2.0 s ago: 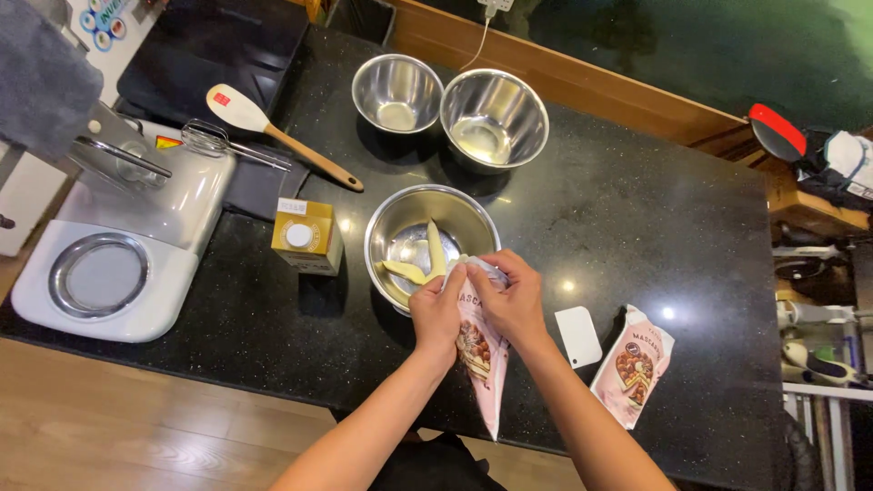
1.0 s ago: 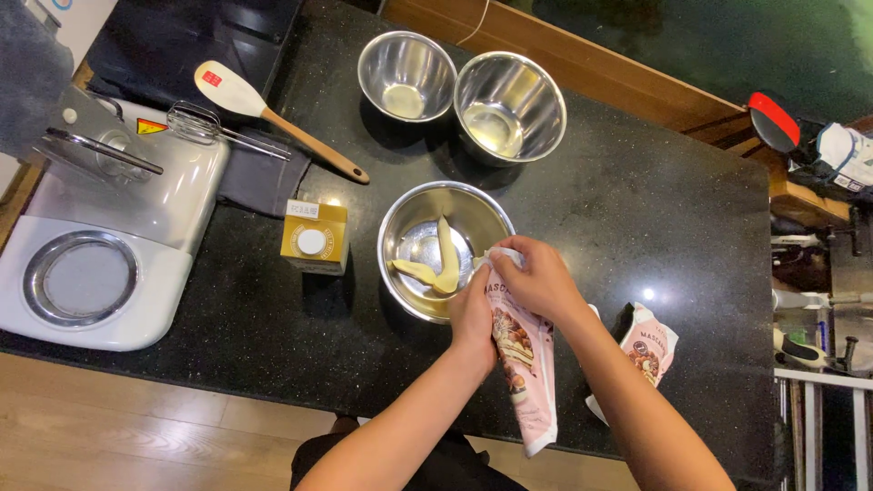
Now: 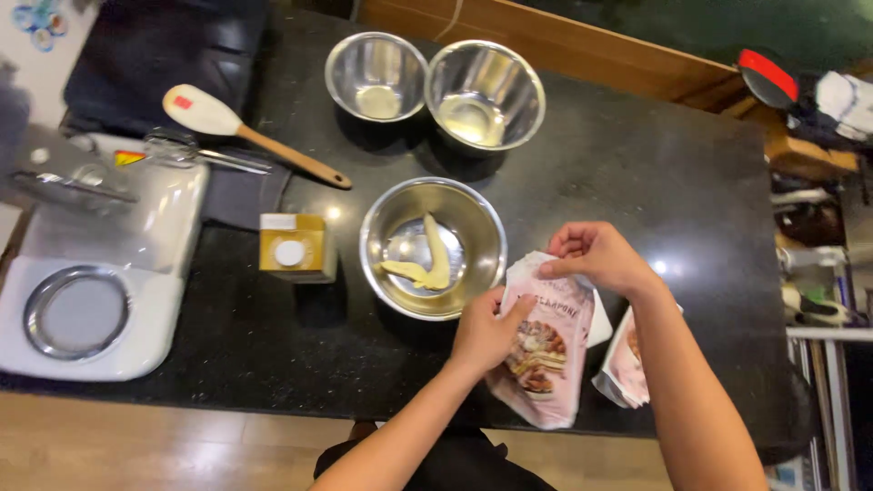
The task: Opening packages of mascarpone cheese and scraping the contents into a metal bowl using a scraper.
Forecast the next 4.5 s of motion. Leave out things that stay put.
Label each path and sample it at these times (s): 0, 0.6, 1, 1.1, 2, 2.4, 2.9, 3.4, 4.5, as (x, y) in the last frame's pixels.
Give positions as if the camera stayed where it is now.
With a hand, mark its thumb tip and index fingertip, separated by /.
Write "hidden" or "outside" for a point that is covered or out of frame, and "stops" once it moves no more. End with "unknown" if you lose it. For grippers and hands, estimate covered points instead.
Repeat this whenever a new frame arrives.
pink mascarpone pouch: (543, 346) (527, 367) (530, 374) (531, 373) (514, 366) (516, 357) (509, 351) (511, 360) (511, 360)
white plastic scraper: (599, 323) (590, 318) (628, 343) (634, 353) (517, 343) (499, 357) (494, 358) (504, 337) (511, 350)
left hand: (536, 297)/(526, 313) (542, 337)/(531, 335) (544, 341)/(526, 329) (548, 341)/(526, 325) (473, 436)/(464, 390) (470, 454)/(480, 403) (441, 435)/(469, 401) (446, 434)/(494, 402) (446, 440)/(485, 405)
right hand: (545, 276)/(548, 255) (575, 336)/(606, 308) (602, 349)/(619, 345) (607, 356)/(623, 353) (519, 353)/(522, 344) (502, 372)/(496, 359) (476, 373)/(481, 362) (500, 343)/(507, 337) (506, 356)/(511, 351)

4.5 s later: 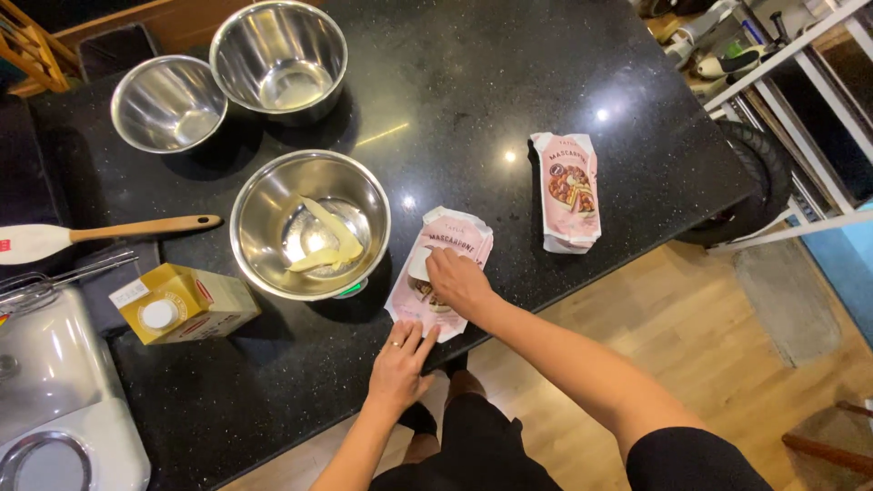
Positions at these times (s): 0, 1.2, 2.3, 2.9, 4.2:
pink mascarpone pouch: (439, 274) (425, 274) (436, 277) (434, 286) (460, 296)
white plastic scraper: (421, 265) (463, 279) (479, 285) (470, 275) (493, 208)
left hand: (425, 375)/(435, 326) (417, 372)/(400, 318) (478, 352)/(477, 294) (487, 352)/(478, 298) (449, 248)/(443, 232)
right hand: (436, 274)/(437, 266) (488, 277)/(465, 275) (496, 275)/(492, 276) (487, 271)/(486, 261) (451, 234)/(461, 237)

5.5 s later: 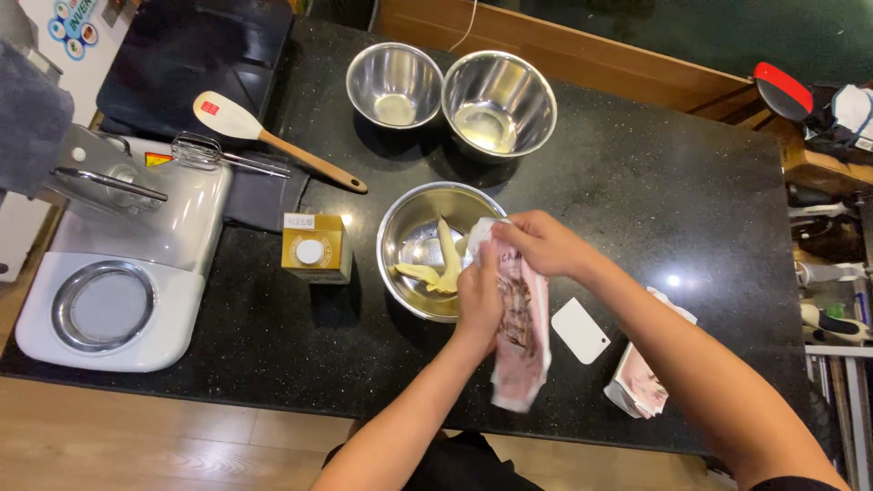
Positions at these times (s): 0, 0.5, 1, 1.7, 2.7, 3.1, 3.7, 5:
pink mascarpone pouch: (517, 315) (531, 330) (535, 325) (528, 314) (544, 316) (541, 322) (548, 315) (545, 368)
left hand: (495, 249)/(518, 278) (495, 254)/(504, 296) (491, 248)/(519, 277) (481, 256)/(512, 250) (486, 254)/(518, 241) (477, 252)/(508, 238) (482, 252)/(510, 239) (553, 328)/(537, 337)
right hand: (495, 232)/(510, 257) (497, 242)/(512, 269) (491, 246)/(516, 259) (481, 248)/(501, 252) (487, 243)/(473, 234) (478, 241)/(482, 243) (473, 235)/(484, 241) (571, 351)/(606, 330)

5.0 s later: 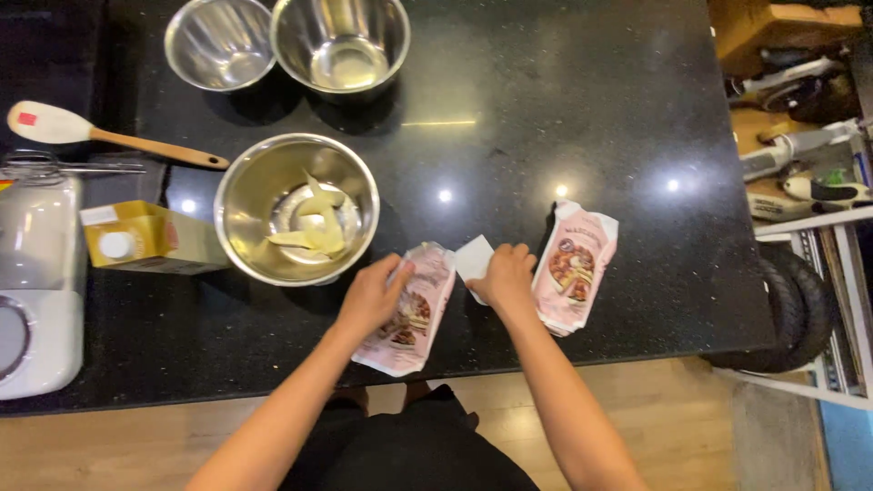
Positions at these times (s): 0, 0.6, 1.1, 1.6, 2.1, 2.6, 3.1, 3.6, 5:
white plastic scraper: (475, 262) (432, 319) (382, 298) (357, 303) (349, 330) (361, 333) (398, 304) (404, 299) (396, 304)
left hand: (408, 270)/(399, 282) (376, 311)/(386, 291) (347, 398)/(349, 355) (338, 406)/(348, 359) (329, 404)/(346, 359) (334, 402)/(356, 364) (339, 398)/(365, 369) (336, 401)/(378, 372) (353, 401)/(388, 372)
right hand: (470, 285)/(502, 256) (434, 341)/(448, 314) (379, 314)/(377, 299) (372, 321)/(365, 311) (354, 352)/(356, 338) (367, 362)/(365, 340) (401, 341)/(405, 325) (419, 329)/(415, 311) (409, 321)/(410, 311)

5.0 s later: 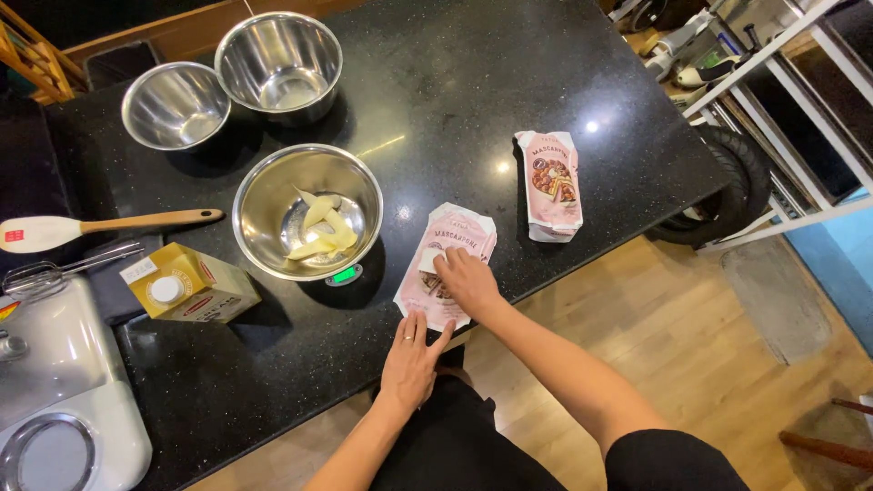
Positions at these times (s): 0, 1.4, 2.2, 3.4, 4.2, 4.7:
white plastic scraper: (430, 261) (468, 252) (470, 279) (411, 270) (477, 265) (442, 253)
left hand: (427, 361)/(448, 319) (422, 365)/(416, 320) (477, 336)/(466, 284) (456, 361)/(456, 305) (462, 358)/(457, 296) (459, 354)/(456, 292)
right hand: (447, 272)/(445, 261) (486, 258)/(480, 246) (489, 270)/(480, 271) (424, 275)/(421, 263) (497, 267)/(486, 256) (460, 258)/(457, 245)

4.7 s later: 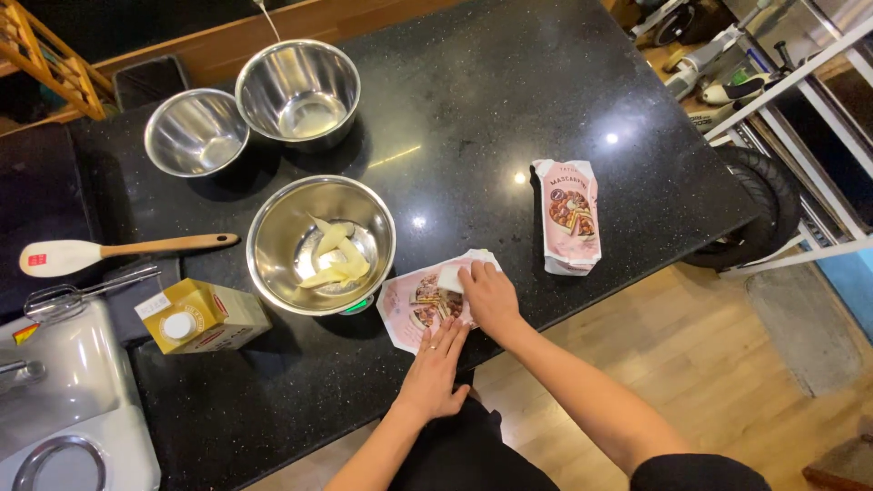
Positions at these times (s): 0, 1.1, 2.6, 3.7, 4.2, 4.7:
pink mascarpone pouch: (436, 299) (472, 307) (385, 255) (394, 263) stops
white plastic scraper: (452, 278) (533, 264) stops
left hand: (466, 389)/(464, 325) (468, 279)/(461, 277) (317, 216)/(338, 213) (321, 230)/(346, 202) (307, 224)/(334, 204) (328, 220)/(350, 205)
right hand: (470, 288)/(467, 275) (480, 270)/(479, 262) (315, 209)/(337, 205) (312, 228)/(326, 223) (316, 220)/(317, 225) (317, 219)/(328, 216)

